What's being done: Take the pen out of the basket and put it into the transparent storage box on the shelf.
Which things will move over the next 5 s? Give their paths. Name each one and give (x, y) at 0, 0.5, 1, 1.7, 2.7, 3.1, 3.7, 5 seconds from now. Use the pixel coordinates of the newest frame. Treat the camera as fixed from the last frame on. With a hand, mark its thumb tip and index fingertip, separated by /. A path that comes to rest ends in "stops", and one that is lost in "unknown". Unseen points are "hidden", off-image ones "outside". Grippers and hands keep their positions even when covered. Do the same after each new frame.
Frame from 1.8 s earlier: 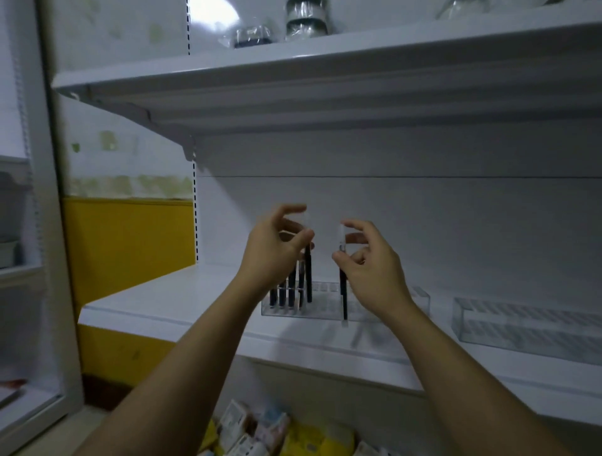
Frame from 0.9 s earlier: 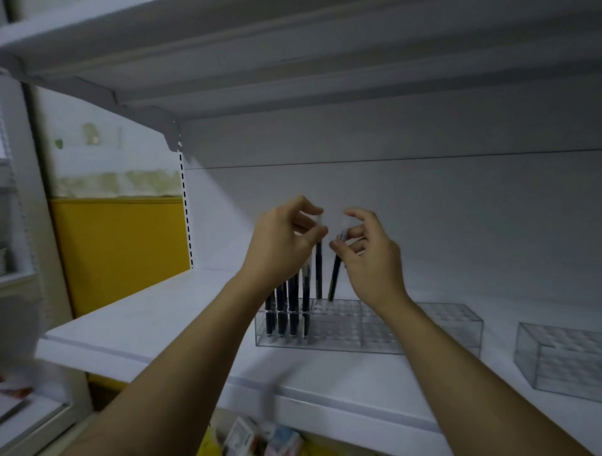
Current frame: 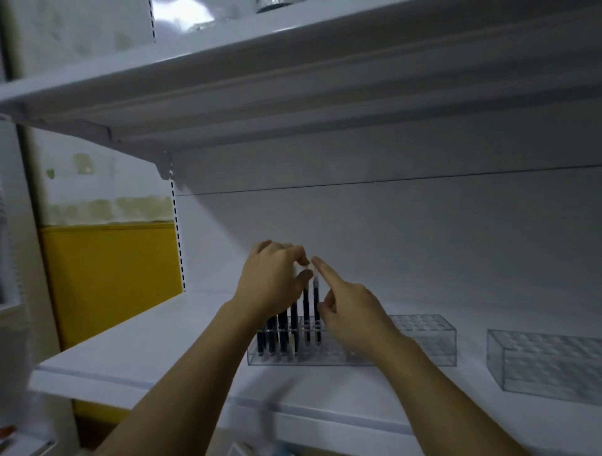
left hand: (314, 265)/(308, 258) (313, 334)/(310, 298) outside outside outside outside outside outside
right hand: (316, 301)/(313, 249) (332, 348)/(339, 288) outside outside outside outside outside outside

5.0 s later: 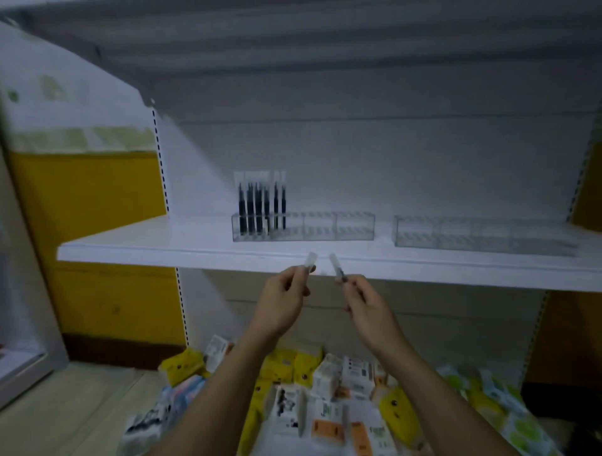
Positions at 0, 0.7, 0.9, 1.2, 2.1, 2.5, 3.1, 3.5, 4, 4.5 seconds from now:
black pen with clear cap: (303, 277) (277, 178) (275, 170) (273, 170) (278, 191) (275, 200) (275, 200) (275, 200) hidden hidden
black pen with clear cap: (343, 278) (310, 178) (305, 177) (293, 171) (283, 197) (284, 200) (284, 200) (284, 200) hidden hidden
left hand: (303, 266)/(316, 272) (279, 151)/(278, 131) (278, 144)/(277, 126) (277, 154)/(277, 136) (283, 163)/(281, 158) (275, 173)/(273, 167) (283, 229)/(282, 208) (320, 317)/(320, 298) (359, 440)/(352, 404) outside
right hand: (345, 282)/(333, 288) (300, 166)/(296, 176) (300, 153)/(293, 155) (299, 152)/(306, 136) (288, 200)/(282, 158) (288, 204)/(288, 159) (296, 244)/(296, 209) (341, 326)/(339, 285) outside/(372, 412) outside

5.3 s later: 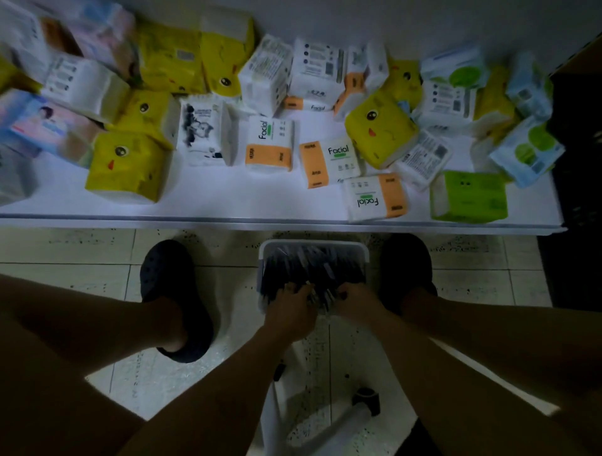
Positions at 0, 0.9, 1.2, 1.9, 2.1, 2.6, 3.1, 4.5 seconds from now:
black pen with clear cap: hidden hidden hidden (261, 208) (213, 133) hidden hidden hidden
black pen with clear cap: hidden hidden hidden (331, 206) (317, 133) hidden hidden hidden
left hand: (314, 301)/(311, 284) (295, 298)/(295, 309) (296, 294)/(291, 288) (255, 211)/(270, 219) (205, 115)/(216, 119) unknown
right hand: (334, 301)/(339, 309) (332, 305)/(338, 311) (347, 292)/(350, 299) (322, 213)/(313, 224) (314, 152)/(296, 142) unknown

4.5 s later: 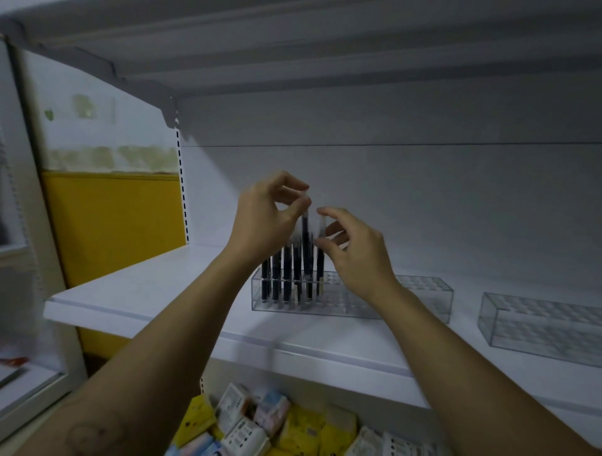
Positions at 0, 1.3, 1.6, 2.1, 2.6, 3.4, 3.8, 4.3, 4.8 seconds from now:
black pen with clear cap: (306, 239) (309, 259) stops
left hand: (311, 195)/(308, 188) (338, 331)/(334, 297) outside/(377, 431) outside outside outside outside outside outside
right hand: (316, 237)/(316, 207) (363, 333)/(363, 285) outside/(425, 441) outside outside outside outside outside outside

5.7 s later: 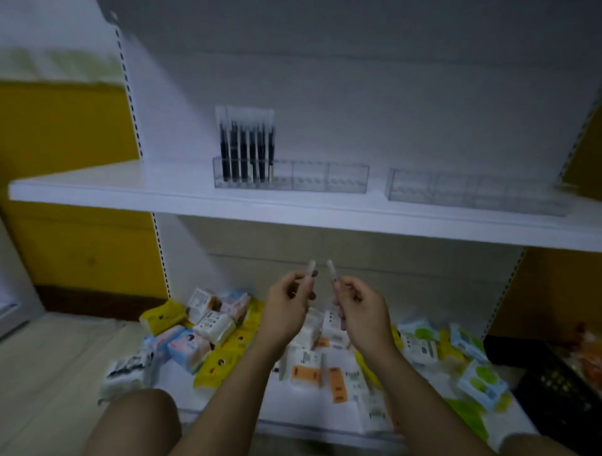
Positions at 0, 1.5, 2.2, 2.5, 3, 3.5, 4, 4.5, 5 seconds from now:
black pen with clear cap: (304, 283) (281, 116) (280, 149) stops
black pen with clear cap: (339, 284) (299, 118) (289, 148) stops
left hand: (309, 275)/(317, 278) (286, 83)/(284, 74) (290, 102)/(282, 109) (284, 110)/(280, 97) (292, 192)/(289, 171) (331, 308)/(330, 287) (333, 424)/(329, 398) outside outside
right hand: (336, 281)/(330, 288) (300, 96)/(308, 73) (294, 143)/(286, 102) (288, 142)/(299, 93) (310, 191)/(314, 158) (347, 318)/(349, 296) (350, 436)/(353, 416) outside outside

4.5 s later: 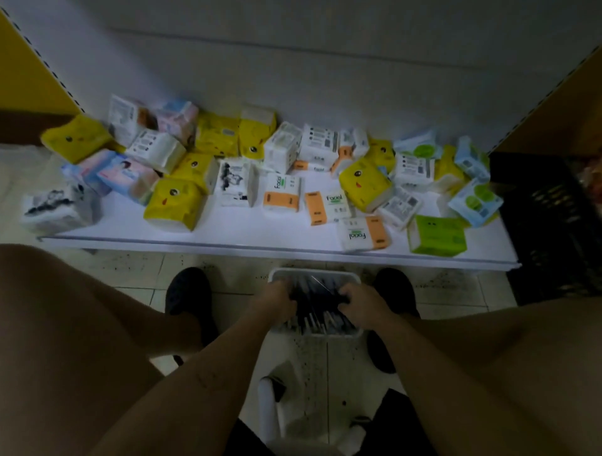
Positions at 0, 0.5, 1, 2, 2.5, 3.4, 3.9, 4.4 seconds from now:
black pen with clear cap: hidden hidden hidden hidden (296, 293) (276, 173) outside hidden
black pen with clear cap: hidden hidden hidden hidden (340, 299) (329, 182) outside hidden
left hand: (293, 302)/(290, 296) (294, 320)/(286, 315) (282, 313)/(277, 310) (286, 302)/(290, 307) (294, 296)/(300, 296) (291, 152)/(293, 155) unknown
right hand: (339, 305)/(338, 298) (349, 310)/(349, 317) (340, 323)/(343, 320) (337, 303)/(339, 312) (347, 311)/(343, 321) (317, 179)/(320, 194) unknown

